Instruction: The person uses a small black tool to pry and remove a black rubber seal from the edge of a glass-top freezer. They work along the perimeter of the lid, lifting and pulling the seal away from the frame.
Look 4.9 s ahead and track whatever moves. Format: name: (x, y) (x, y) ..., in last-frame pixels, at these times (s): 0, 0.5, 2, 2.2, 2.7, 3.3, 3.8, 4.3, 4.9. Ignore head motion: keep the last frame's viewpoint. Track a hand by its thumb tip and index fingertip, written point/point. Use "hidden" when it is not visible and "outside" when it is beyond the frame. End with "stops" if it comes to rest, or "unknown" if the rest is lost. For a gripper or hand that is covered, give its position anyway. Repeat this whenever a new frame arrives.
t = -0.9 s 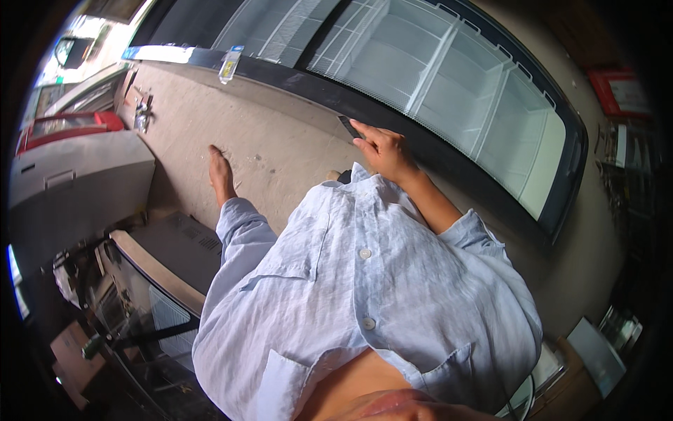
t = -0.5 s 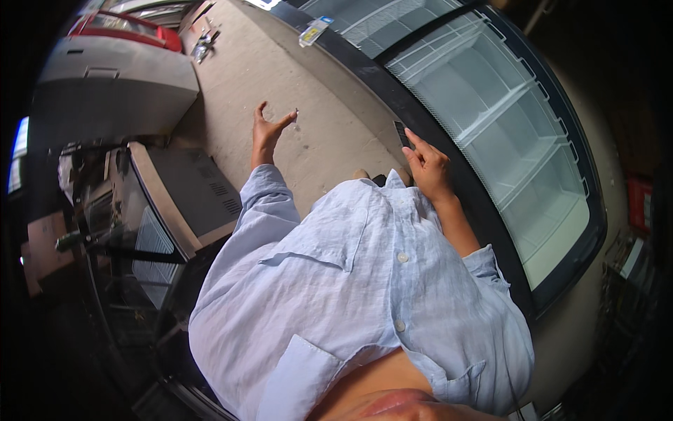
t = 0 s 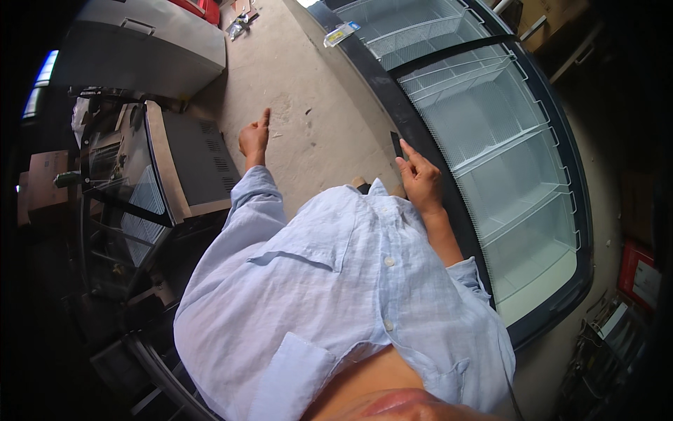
small flat black tool: (396, 145) (409, 148) (238, 15) (242, 6) outside outside outside outside outside
small clear package with blue and yellow label: (340, 35) (340, 35) (212, 119) (199, 104) (255, 68) stops
left hand: (270, 114)/(268, 125) (319, 51)/(316, 59) (191, 88)/(188, 86) (176, 83)/(162, 86) (203, 15)/(205, 19) outside outside outside outside
right hand: (399, 160)/(403, 141) (412, 163)/(417, 146) (241, 19)/(241, 13) (246, 8)/(246, 4) outside outside outside outside outside

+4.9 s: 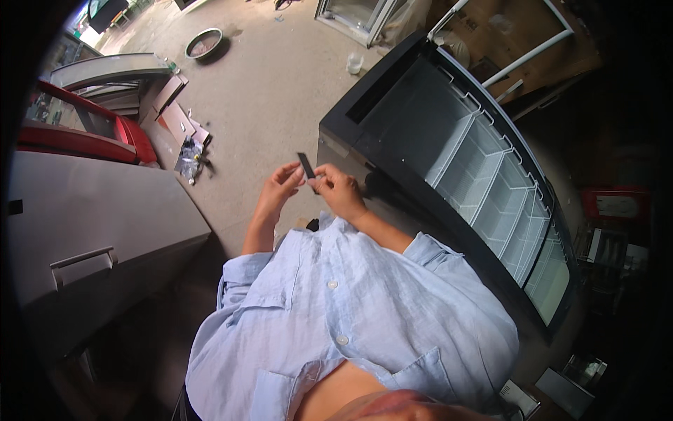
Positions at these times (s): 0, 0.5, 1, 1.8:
small flat black tool: (307, 168) (255, 194) (233, 143) (276, 64)
left hand: (299, 170)/(300, 167) (244, 189)/(247, 189) (172, 179)/(175, 178) (199, 72)/(201, 81)
right hand: (311, 181)/(318, 174) (266, 203)/(270, 197) (243, 151)/(248, 148) (273, 71)/(277, 71)

